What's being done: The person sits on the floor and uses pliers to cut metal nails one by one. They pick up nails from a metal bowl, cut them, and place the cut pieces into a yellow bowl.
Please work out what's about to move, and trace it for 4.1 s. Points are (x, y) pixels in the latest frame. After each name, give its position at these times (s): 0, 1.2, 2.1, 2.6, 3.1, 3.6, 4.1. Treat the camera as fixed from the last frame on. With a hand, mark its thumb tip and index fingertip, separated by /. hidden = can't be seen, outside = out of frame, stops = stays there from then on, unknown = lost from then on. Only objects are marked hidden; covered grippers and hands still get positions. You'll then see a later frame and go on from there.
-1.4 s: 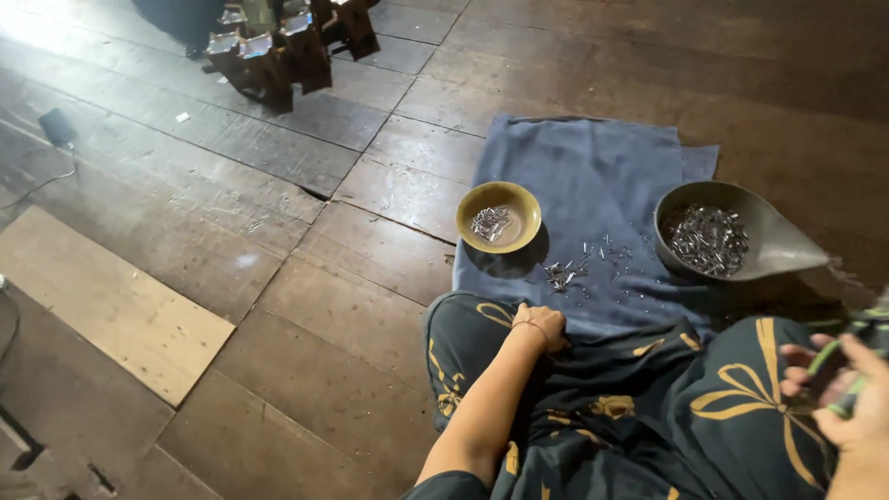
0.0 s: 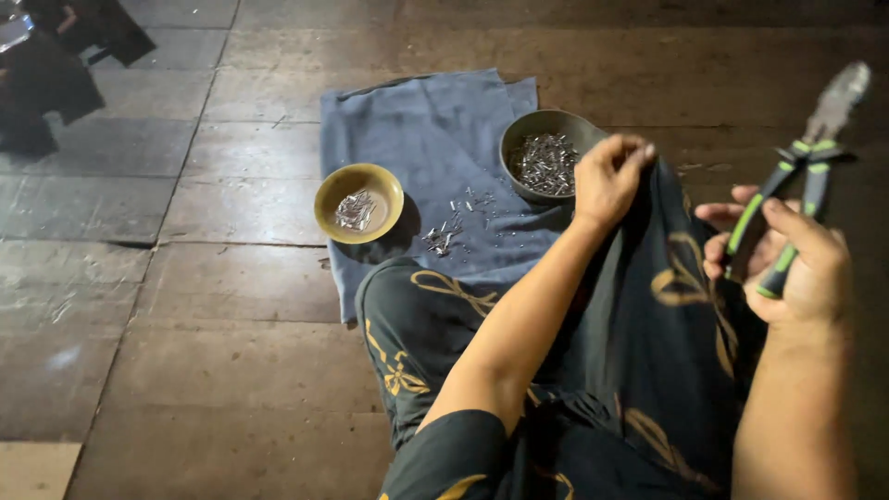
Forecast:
green and black cutting pliers: (802, 174) (573, 211) (533, 222) (497, 217) (470, 230) (465, 238) (464, 232)
left hand: (650, 150)/(645, 150) (426, 235)/(428, 235) (433, 237)/(431, 229) (445, 233)/(434, 213) (436, 216)/(427, 201) (439, 219)/(431, 202) (441, 214)/(435, 210)
right hand: (771, 204)/(738, 199) (558, 225)/(557, 228) (522, 238)/(528, 240) (488, 227)/(493, 239) (474, 237)/(474, 228) (477, 230)/(471, 238) (472, 231)/(462, 249)

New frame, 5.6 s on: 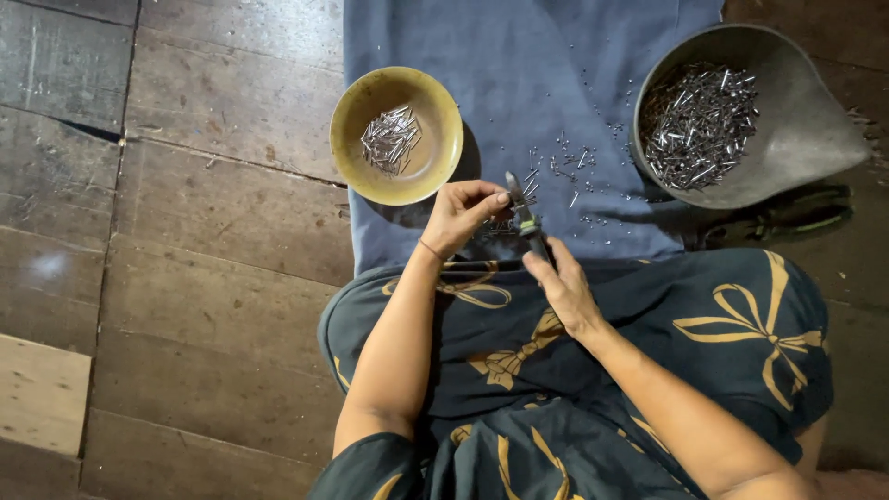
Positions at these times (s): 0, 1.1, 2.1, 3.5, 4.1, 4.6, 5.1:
green and black cutting pliers: (531, 232) (530, 236) (564, 222) (546, 235) (540, 232) (543, 236) (542, 251)
small metal nail: hidden hidden hidden (501, 184) (503, 192) (512, 194) (520, 202)
left hand: (511, 198)/(511, 199) (510, 201)/(505, 190) (460, 161)/(438, 152) (500, 190)/(492, 164) (506, 196)/(498, 167) (516, 204)/(509, 188) (520, 201)/(516, 196)
right hand: (526, 252)/(533, 239) (558, 230)/(513, 253) (542, 243)/(538, 245) (547, 254)/(550, 233) (552, 240)/(545, 239) (558, 238)/(528, 251) (571, 244)/(528, 271)

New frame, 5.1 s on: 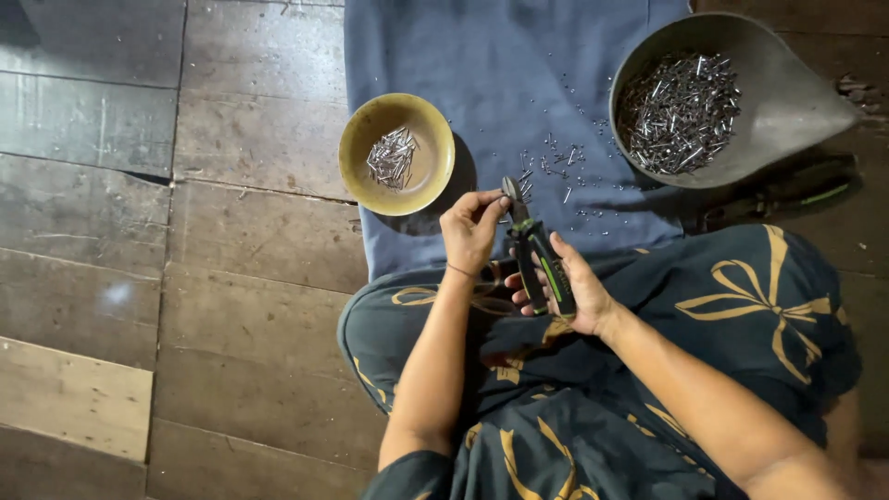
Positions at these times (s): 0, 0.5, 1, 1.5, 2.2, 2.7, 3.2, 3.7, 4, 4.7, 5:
green and black cutting pliers: (529, 242) (539, 252) (539, 253) (541, 256) (534, 254) (542, 257) (538, 258) (550, 245) (575, 234) (565, 237) (575, 228)
small metal nail: (506, 199) (511, 213) (508, 210) (510, 212) (501, 208) (511, 213) (515, 216) (474, 201) hidden hidden hidden
left hand: (505, 197)/(501, 194) (509, 212)/(511, 212) (506, 211)/(507, 210) (508, 212)/(510, 212) (499, 211)/(498, 208) (510, 215)/(506, 211) (515, 217)/(514, 216) (471, 200)/(473, 203) (490, 208)/(492, 205) (505, 221)/(496, 220) (483, 216)/(480, 208)
right hand: (553, 231)/(520, 262) (542, 259)/(534, 276) (546, 251)/(531, 271) (526, 281)/(537, 301) (547, 263)/(535, 278) (559, 243)/(528, 280) (526, 273)/(525, 292) (532, 266)/(531, 277) (553, 253)/(550, 264) (548, 262)/(553, 267) (556, 254)/(562, 259)

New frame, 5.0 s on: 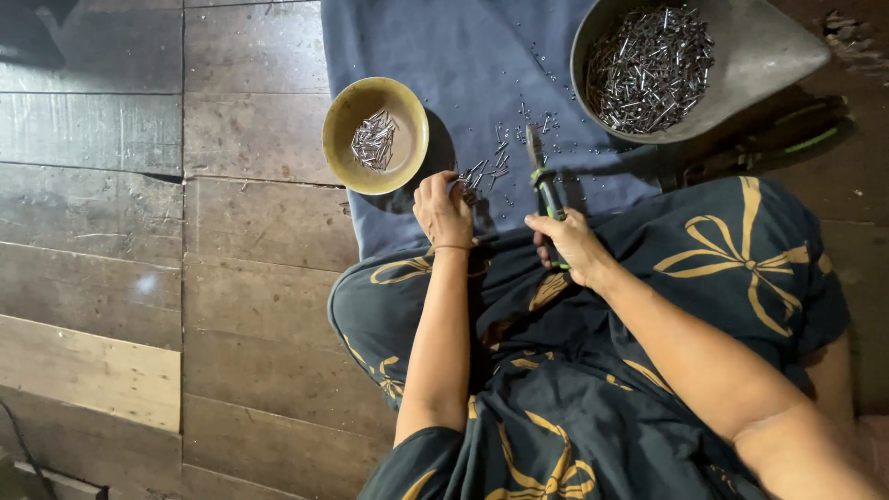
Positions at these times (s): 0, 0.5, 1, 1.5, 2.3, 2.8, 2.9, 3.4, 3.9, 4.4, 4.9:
green and black cutting pliers: (545, 192) (546, 190) (528, 207) (517, 214) (513, 215) (512, 220) (512, 220) (511, 220) (514, 225) (513, 227) (547, 198)
small metal nail: hidden hidden (470, 179) (471, 185) (476, 179) (481, 178) (483, 178) (485, 177) (489, 179) (490, 179) hidden
left hand: (459, 188)/(454, 179) (485, 202)/(477, 201) (468, 184)/(467, 179) (476, 186)/(475, 182) (476, 182)/(472, 177) (479, 181)/(478, 179) (480, 182)/(479, 179) (482, 181)/(482, 178) (486, 180)/(488, 181) (489, 179)/(491, 179) (461, 174)/(463, 169)
right hand: (526, 218)/(535, 224) (530, 220)/(540, 219) (534, 219)/(538, 203) (517, 225)/(531, 212) (525, 208)/(519, 242) (530, 202)/(501, 240) (524, 207)/(502, 244) (511, 216)/(503, 243) (498, 238)/(501, 258) (497, 249)/(497, 259) (530, 215)/(528, 224)

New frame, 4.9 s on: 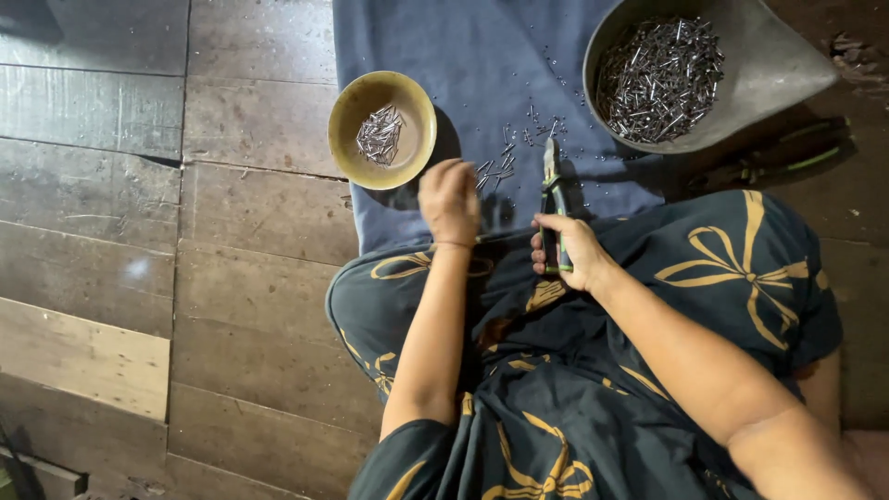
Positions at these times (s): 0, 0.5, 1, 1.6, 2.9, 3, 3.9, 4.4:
green and black cutting pliers: (553, 200) (553, 199) (551, 195) (527, 214) (519, 219) (520, 219) (521, 227) (555, 200)
small metal nail: hidden hidden (470, 170) (477, 173) (490, 175) (492, 175) (499, 179) (413, 168)
left hand: (468, 171)/(471, 166) (499, 185)/(495, 183) (468, 175)/(469, 171) (477, 175)/(478, 173) (489, 179)/(487, 178) (489, 178)/(488, 179) (494, 180)/(498, 182) (417, 165)/(425, 167)
right hand: (535, 216)/(532, 225) (532, 221)/(535, 229) (556, 196)/(543, 215) (530, 233)/(540, 211) (547, 197)/(504, 239) (544, 199)/(504, 242) (506, 246)/(504, 261) (540, 216)/(540, 227)

